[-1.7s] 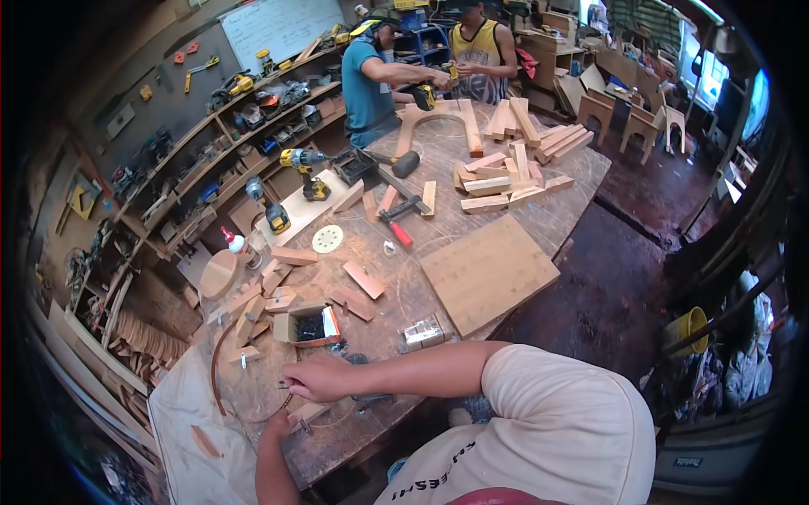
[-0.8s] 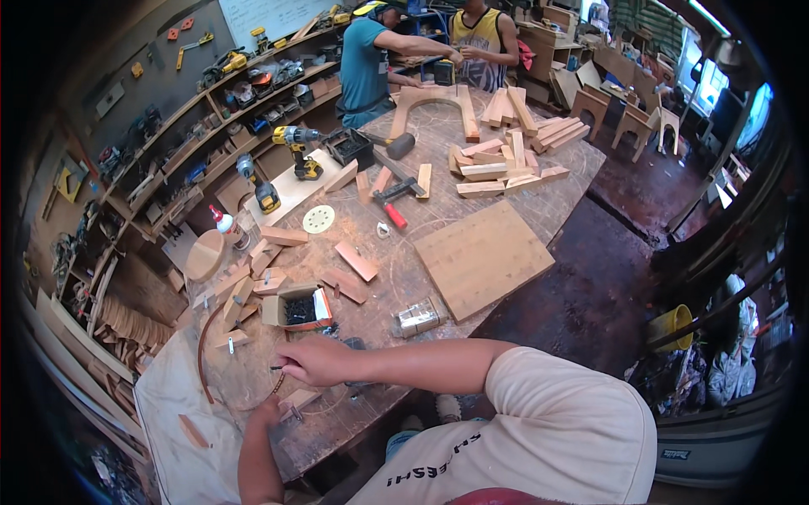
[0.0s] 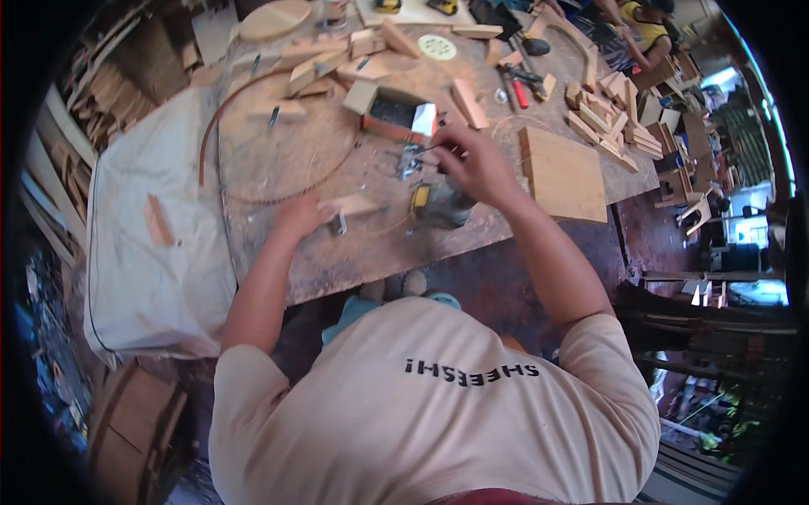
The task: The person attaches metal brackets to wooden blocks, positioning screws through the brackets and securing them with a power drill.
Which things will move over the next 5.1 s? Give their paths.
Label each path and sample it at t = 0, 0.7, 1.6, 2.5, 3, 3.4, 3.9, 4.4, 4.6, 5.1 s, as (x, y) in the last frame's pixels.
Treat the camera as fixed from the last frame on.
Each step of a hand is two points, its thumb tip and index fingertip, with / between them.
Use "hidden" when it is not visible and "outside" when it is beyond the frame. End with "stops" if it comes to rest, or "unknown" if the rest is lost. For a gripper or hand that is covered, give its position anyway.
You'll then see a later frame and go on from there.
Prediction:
grey and yellow cordless impact driver: (442, 203) (442, 203) (442, 203) (450, 204) (414, 179) (408, 176) (407, 176) (393, 181) (388, 172) (392, 174)
trapezoid wooden block: (351, 206) (368, 201) (358, 202) (358, 202) (366, 202) (367, 204) (366, 205) (352, 214) stops
small metal bracket: (340, 221) (366, 210) (358, 210) (358, 210) (365, 212) (366, 213) stops
black screw: (423, 150) (376, 151) (392, 158) (370, 190) (369, 201) (369, 201) (370, 201) hidden hidden hidden
left hand: (338, 205)/(319, 202) (354, 193)/(348, 191) (385, 155)/(389, 150) (362, 189)/(367, 184) (359, 201)/(371, 195) (356, 200)/(371, 195) (357, 200)/(371, 195) (354, 200)/(366, 187) (344, 202)/(361, 198) (347, 205)/(362, 197)
right hand: (436, 150)/(438, 143) (387, 155)/(391, 149) (445, 163)/(445, 136) (439, 222)/(437, 191) (411, 199)/(425, 189) (404, 195)/(423, 186) (404, 195)/(424, 187) (403, 206)/(416, 194) stops

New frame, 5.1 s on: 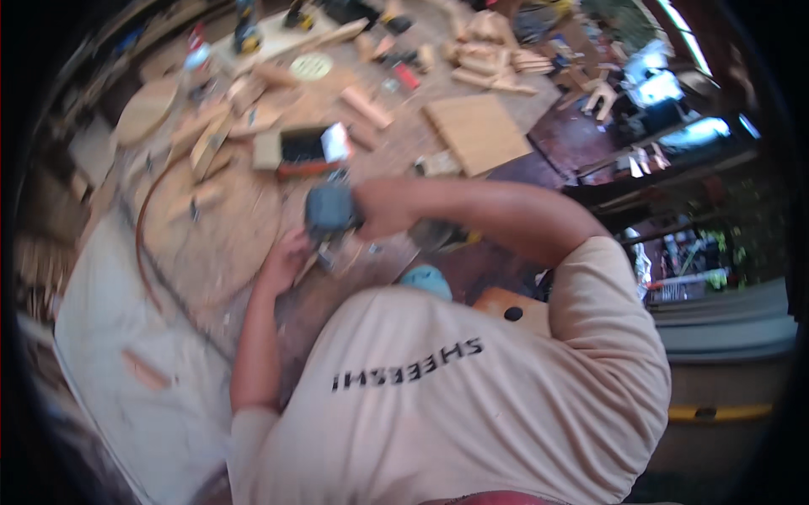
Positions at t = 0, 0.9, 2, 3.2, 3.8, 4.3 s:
grey and yellow cordless impact driver: (339, 210) (347, 210) (344, 214) (317, 224) (328, 229) (325, 231)
left hand: (301, 255)/(310, 240) (310, 247)/(320, 238) (308, 248)/(316, 237) (361, 210)/(347, 183) (364, 220)/(350, 194) (355, 220)/(346, 200)
right hand: (361, 235)/(369, 215) (364, 229)/(375, 208) (370, 231)/(370, 217) (373, 238)/(351, 225) (368, 226)/(368, 222) (372, 241)/(369, 229)

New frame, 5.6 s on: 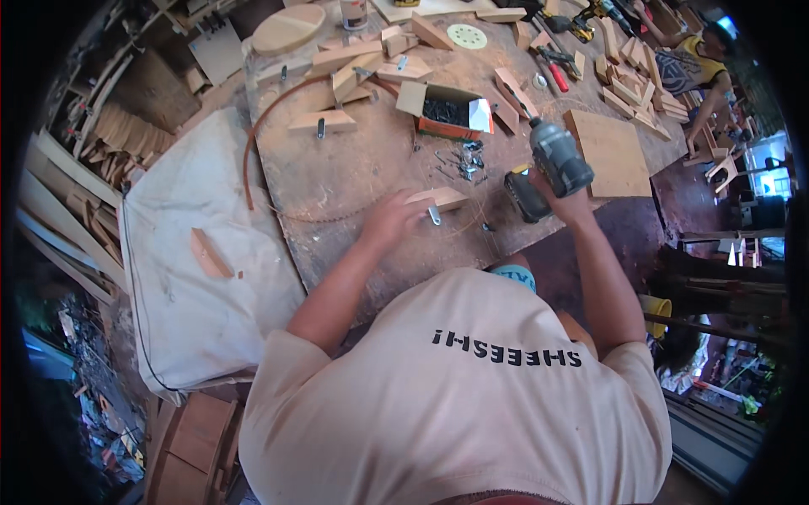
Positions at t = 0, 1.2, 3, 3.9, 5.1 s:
grey and yellow cordless impact driver: (551, 167) (556, 186) (538, 195) (546, 143) (546, 143)
trapezoid wooden block: (435, 201) (306, 157) stops
small metal bracket: (435, 215) (306, 164) stops
pinkish wooden block: (514, 91) (514, 91) (505, 71) (469, 58) (469, 58)
wooden block with bracket: (502, 111) (502, 111) (492, 81) (450, 70) (450, 70)
left hand: (419, 215)/(428, 198) (390, 122)/(396, 110) (492, 90)/(505, 76) (481, 42)/(481, 26) (473, 40)/(467, 28)
right hand: (530, 173)/(538, 155) (527, 192)/(535, 182) (500, 205)/(501, 181) (520, 193)/(535, 163) (515, 197)/(527, 168)

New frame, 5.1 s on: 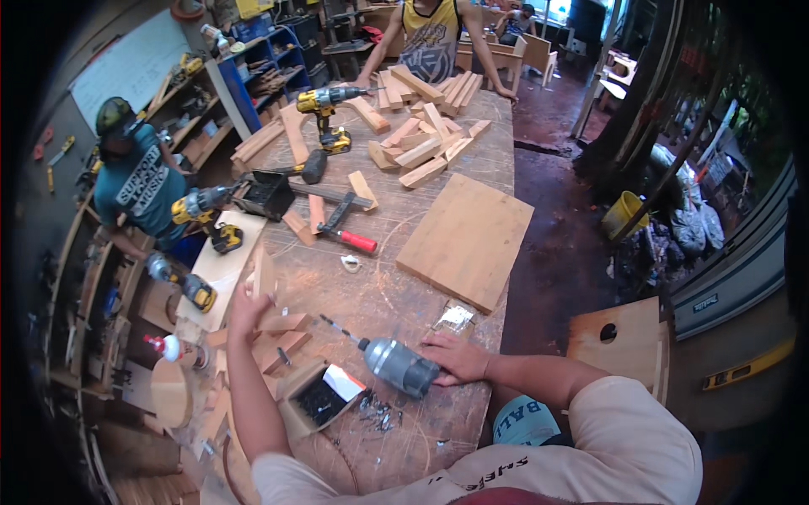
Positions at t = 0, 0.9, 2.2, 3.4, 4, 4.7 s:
angle-cut wooden block: (262, 274) (396, 470) (389, 472) stops
small packet of brackets: (455, 318) (434, 334) (443, 469) (450, 454) (450, 456) (490, 362)
left hand: (268, 298)/(256, 288) (395, 479)/(377, 468) (393, 438)/(422, 420) (412, 429)/(427, 421) (411, 432)/(430, 423) (428, 440)/(434, 425)
right hand: (436, 380)/(418, 351) (440, 328)/(433, 293) (451, 455)/(448, 446) (458, 441)/(459, 430) (460, 442)/(459, 434) (486, 350)/(483, 345)

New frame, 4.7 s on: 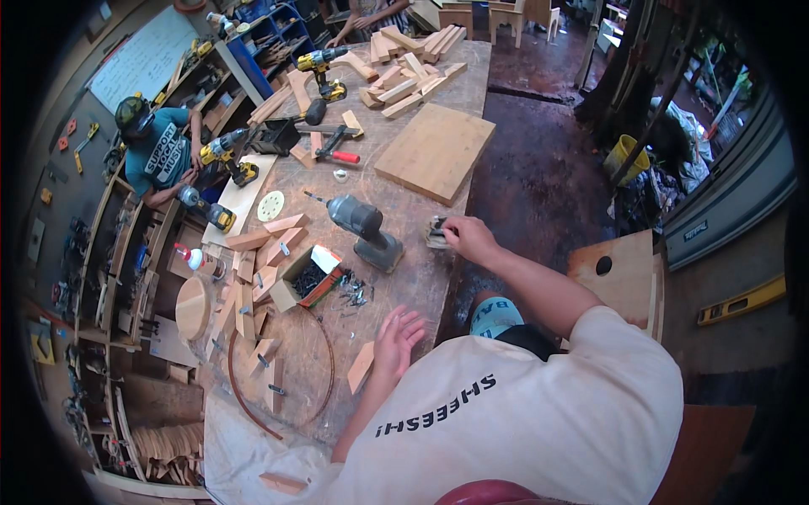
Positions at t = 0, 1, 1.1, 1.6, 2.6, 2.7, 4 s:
small packet of brackets: (440, 232) (414, 222) stops
small metal bracket: hidden hidden (436, 228) (446, 225) (390, 324) (384, 332) (382, 337)
left hand: (395, 314)/(404, 305) (368, 341)/(364, 332) (368, 341)/(364, 332) (365, 338)/(361, 330) (379, 324)/(385, 310) (377, 331)/(380, 315) (374, 338)/(375, 322)
right hand: (445, 232)/(445, 230) (432, 229)/(433, 223) (431, 229)/(432, 223) (455, 221)/(456, 228) (389, 315)/(384, 303) (384, 318)/(373, 312) (380, 321)/(376, 315)

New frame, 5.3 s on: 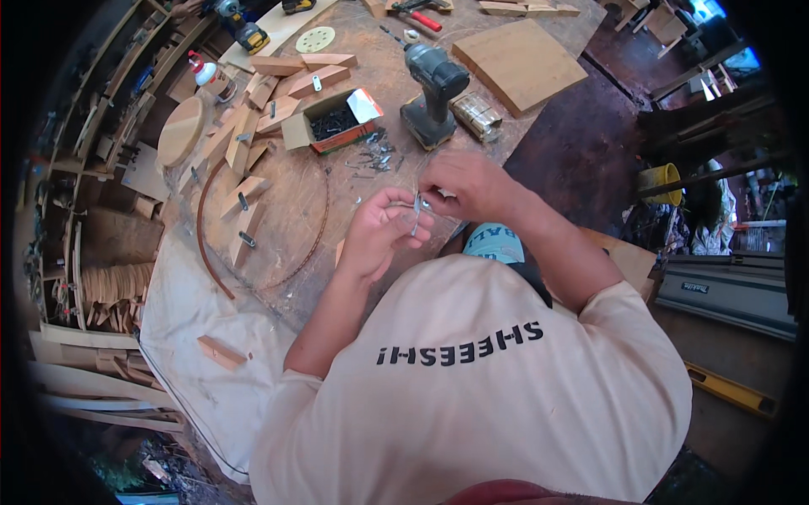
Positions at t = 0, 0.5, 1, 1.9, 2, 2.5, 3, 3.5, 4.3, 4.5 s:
small metal bracket: (416, 212) (416, 209) (415, 207) (412, 201) (411, 201) (408, 202) (401, 193) (353, 174) (377, 180) (381, 177)
left hand: (411, 209)/(410, 194) (408, 204)/(409, 192) (407, 201)/(408, 187) (407, 194)/(406, 179) (407, 194)/(406, 177) (401, 197)/(408, 186) (390, 183)/(394, 174) (343, 167)/(348, 153) (375, 179)/(379, 167) (378, 179)/(382, 167)
right hand: (430, 193)/(432, 184) (429, 192)/(431, 181) (430, 184)/(431, 176) (429, 188)/(433, 179) (429, 190)/(433, 180) (428, 210)/(432, 203) (431, 206)/(434, 199) (439, 204)/(439, 198) (400, 197)/(387, 179) (403, 191)/(394, 180)

